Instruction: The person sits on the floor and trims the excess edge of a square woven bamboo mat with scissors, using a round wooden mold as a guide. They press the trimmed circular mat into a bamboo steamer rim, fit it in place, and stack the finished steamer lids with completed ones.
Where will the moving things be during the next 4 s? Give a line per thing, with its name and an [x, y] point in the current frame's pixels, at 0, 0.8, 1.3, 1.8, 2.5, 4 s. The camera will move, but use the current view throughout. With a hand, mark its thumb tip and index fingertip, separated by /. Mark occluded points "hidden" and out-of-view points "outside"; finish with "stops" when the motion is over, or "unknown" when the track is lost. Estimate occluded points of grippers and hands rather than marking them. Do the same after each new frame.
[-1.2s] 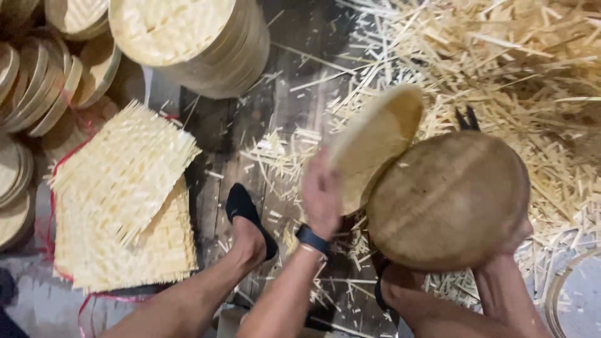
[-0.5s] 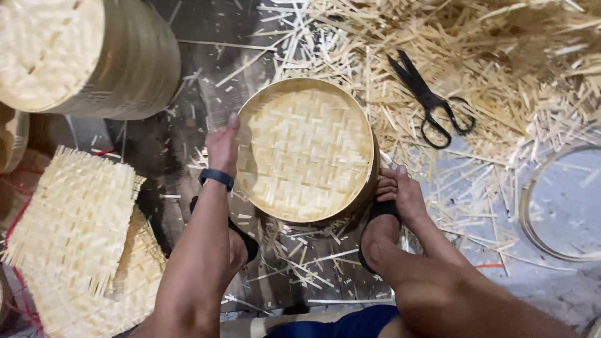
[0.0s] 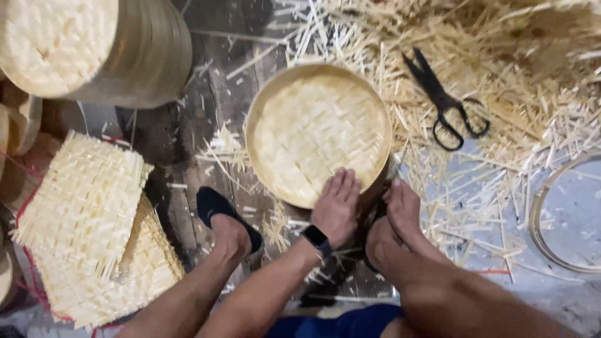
round woven bamboo steamer lid: [317, 134] [350, 95] [40, 38] [63, 46] [86, 61] hidden
square woven bamboo mat: [83, 202] [83, 202] [83, 202] [83, 202] [39, 180] [335, 149]
left hand: [353, 202]/[357, 174] [303, 180]/[320, 161] [89, 74]/[92, 51] [107, 83]/[106, 67] [39, 221]/[47, 227] [317, 215]/[313, 208]
right hand: [396, 179]/[388, 189] [406, 179]/[399, 190] [406, 179]/[397, 194] [406, 181]/[398, 196] [403, 176]/[398, 192] [319, 199]/[316, 170]

